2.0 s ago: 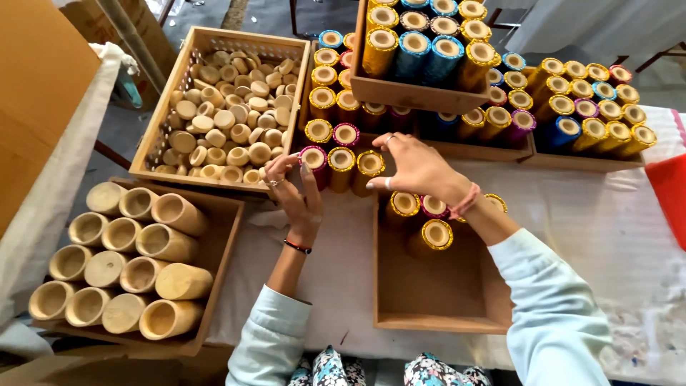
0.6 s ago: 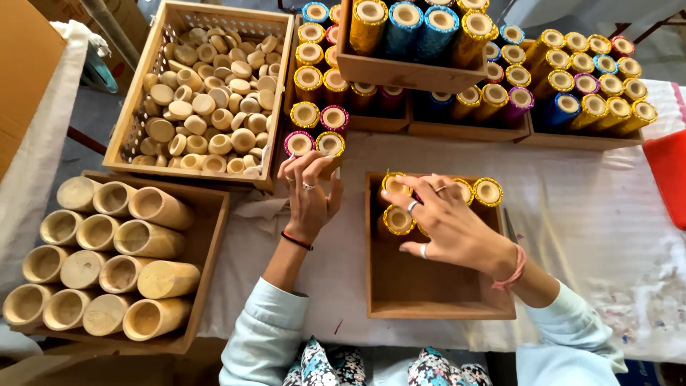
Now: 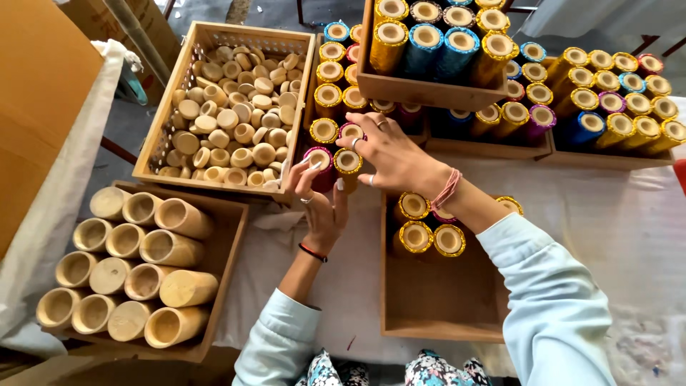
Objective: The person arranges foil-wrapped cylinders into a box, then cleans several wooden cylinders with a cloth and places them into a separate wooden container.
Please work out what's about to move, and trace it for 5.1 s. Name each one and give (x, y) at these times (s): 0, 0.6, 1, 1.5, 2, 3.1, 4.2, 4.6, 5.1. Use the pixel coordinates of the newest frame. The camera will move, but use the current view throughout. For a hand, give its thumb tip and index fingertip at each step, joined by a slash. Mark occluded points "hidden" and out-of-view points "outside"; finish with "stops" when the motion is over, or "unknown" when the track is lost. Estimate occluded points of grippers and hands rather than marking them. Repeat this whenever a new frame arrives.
gold foil-wrapped cylinder: (347, 168) (423, 183) (490, 255) (470, 245) stops
gold foil-wrapped cylinder: (324, 134) (324, 134) (324, 134) (324, 134) (324, 134) (551, 265) (504, 243) stops
pink foil-wrapped cylinder: (318, 166) (318, 166) (318, 166) (318, 166) (318, 166) (318, 166) (318, 166) (324, 170) (343, 199)
left hand: (339, 181)/(313, 168) (347, 186)/(320, 167) (346, 185)/(322, 165) (344, 186)/(320, 166) (350, 186)/(317, 167) (354, 190)/(327, 169) (357, 191)/(334, 170) (353, 180)/(320, 164) (369, 212)/(313, 175)
right hand: (362, 181)/(342, 142) (449, 216)/(453, 161) (490, 276)/(501, 238) (472, 266)/(500, 230) (385, 173)/(387, 143) (561, 287)/(571, 241) (495, 261)/(523, 232) (542, 220)/(553, 204) (542, 216)/(547, 207)

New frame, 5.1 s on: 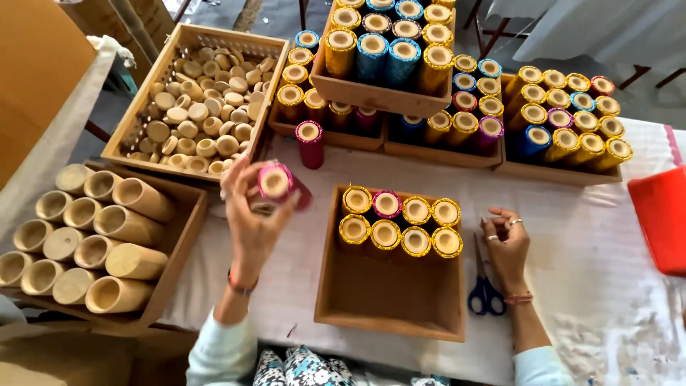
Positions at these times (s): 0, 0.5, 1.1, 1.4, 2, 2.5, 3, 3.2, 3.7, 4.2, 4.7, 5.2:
pink foil-wrapped cylinder: (282, 186) (345, 267) (349, 261) stops
pink foil-wrapped cylinder: (310, 144) (310, 144) (310, 144) (310, 144) (299, 136) (368, 321) (286, 141) (285, 129) stops
shallow brown box: (392, 265) (392, 265) (392, 265) (392, 265) (392, 265) (392, 265) (392, 265) (392, 265) (392, 265) (419, 263) (579, 250) (597, 243)
left hand: (298, 197)/(243, 157) (362, 280)/(329, 239) (358, 277)/(324, 244) (337, 204)/(301, 164) (318, 155)/(287, 116) (373, 356)/(364, 270) (305, 152)/(263, 110) (300, 137)/(261, 104) (318, 267)/(315, 242) (352, 292)/(339, 289) (510, 268)/(497, 242) (526, 288)/(511, 246)
right hand: (486, 220)/(492, 211) (476, 221)/(484, 211) (475, 223)/(483, 212) (475, 224)/(483, 213) (475, 224)/(482, 213) (477, 225)/(484, 214) (475, 225)/(482, 213) (476, 225)/(483, 214) (464, 270)/(474, 246) (477, 287)/(478, 267) (627, 282)/(630, 280) (640, 275)/(655, 265)

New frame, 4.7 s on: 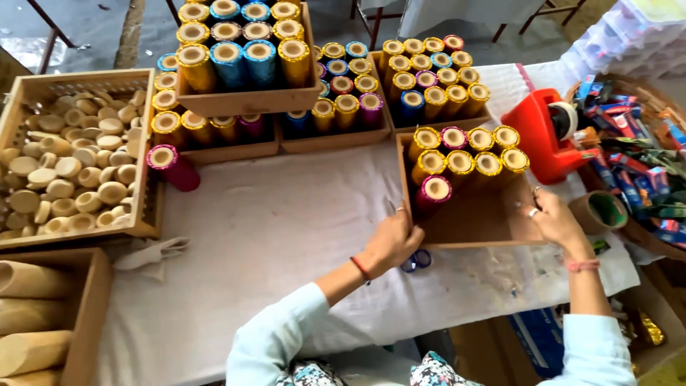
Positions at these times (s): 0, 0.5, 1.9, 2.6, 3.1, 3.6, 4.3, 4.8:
shallow brown box: (472, 191) (481, 181) (471, 185) (411, 209) stops
bare wooden cylinder: (34, 352) (34, 352) (34, 352) (34, 352) (34, 352) (34, 352) (34, 352) outside
blue-handled scissors: (414, 253) (414, 253) (414, 253) (410, 235) (405, 251) stops
left hand: (417, 227)/(403, 207) (435, 239)/(415, 206) (312, 313)/(303, 274) (315, 350)/(322, 311) (354, 375)/(350, 363) unknown
right hand: (519, 206)/(521, 202) (526, 196)/(534, 183) (424, 216)/(433, 219) (393, 230)/(402, 219) (279, 286)/(278, 282) (271, 291)/(268, 286) (268, 282)/(265, 277) (272, 287)/(269, 282)

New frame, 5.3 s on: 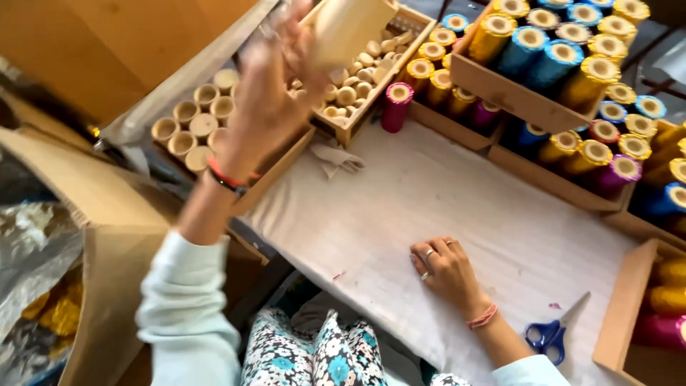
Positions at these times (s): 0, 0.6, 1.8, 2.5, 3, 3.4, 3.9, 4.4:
bare wooden cylinder: (348, 27) (451, 204) (455, 195) (455, 195) (455, 195) (455, 195) (437, 165) (424, 166)
small white cloth: (337, 160) (337, 160) (522, 246) (493, 235) (491, 241) (491, 243) (498, 241) (487, 238)
small round wooden cap: hidden hidden hidden (332, 43) (494, 230) (503, 243) (505, 242) hidden
left hand: (331, 85)/(325, 35) (441, 222)/(443, 193) (330, 57)/(321, 49) (348, 53)/(338, 46) (493, 251)/(505, 245) (478, 232)/(484, 207) (447, 183)/(434, 152) (469, 241)/(497, 225)
right hand: (416, 256)/(416, 249) (401, 230)/(406, 220) (557, 228)/(561, 230) (511, 234)/(515, 224) (519, 237)/(503, 226) (522, 235)/(507, 235) (520, 242)/(507, 237) (494, 236)/(497, 229)

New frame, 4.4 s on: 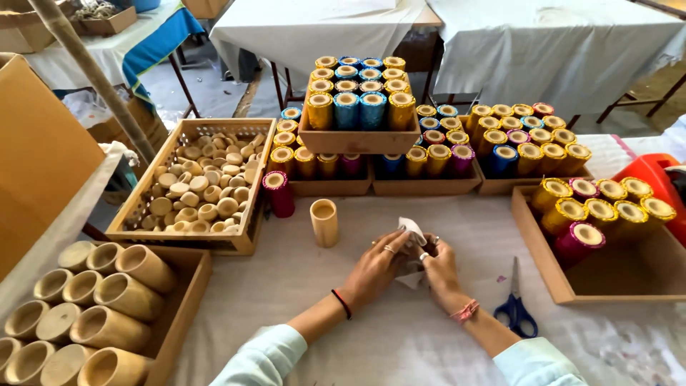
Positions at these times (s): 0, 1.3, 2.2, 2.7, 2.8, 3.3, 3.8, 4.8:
small white cloth: (411, 249) (398, 249) (399, 250) (391, 252) (393, 249) (394, 239) (389, 235) (388, 240)
small round wooden cap: hidden (388, 242) (384, 246) (383, 243) (383, 243) (381, 241) (379, 239) (373, 236)
left hand: (397, 258)/(407, 231) (383, 246)/(389, 237) (381, 243)/(383, 242) (380, 245)/(386, 237) (378, 243)/(387, 236) (380, 243)/(388, 233) (374, 241)/(384, 233) (365, 237)/(375, 227)
right hand: (414, 243)/(412, 236) (403, 266)/(400, 253) (407, 259)/(411, 247) (401, 268)/(397, 253) (399, 270)/(393, 253) (403, 256)/(396, 245) (395, 269)/(382, 252) (378, 286)/(379, 245)

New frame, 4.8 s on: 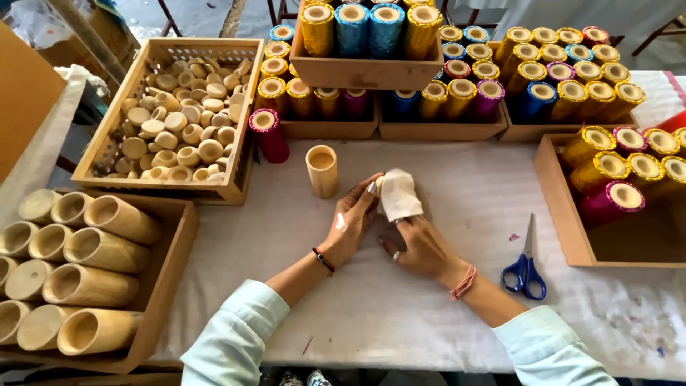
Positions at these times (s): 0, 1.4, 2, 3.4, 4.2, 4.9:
small white cloth: (399, 195) (414, 195) (400, 195) (408, 198) (414, 211) (388, 197)
small round wooden cap: (379, 187) (391, 198) (386, 205) (384, 204) (389, 210) hidden
left hand: (371, 188)/(382, 176) (382, 195)/(389, 185) (384, 196)/(385, 192) (390, 203)/(396, 197) (397, 208)/(403, 203) (379, 198)/(389, 192)
right hand: (385, 242)/(387, 198) (409, 214)/(401, 202) (402, 216)/(398, 199) (369, 245)/(352, 235) outside (392, 232)/(384, 191)

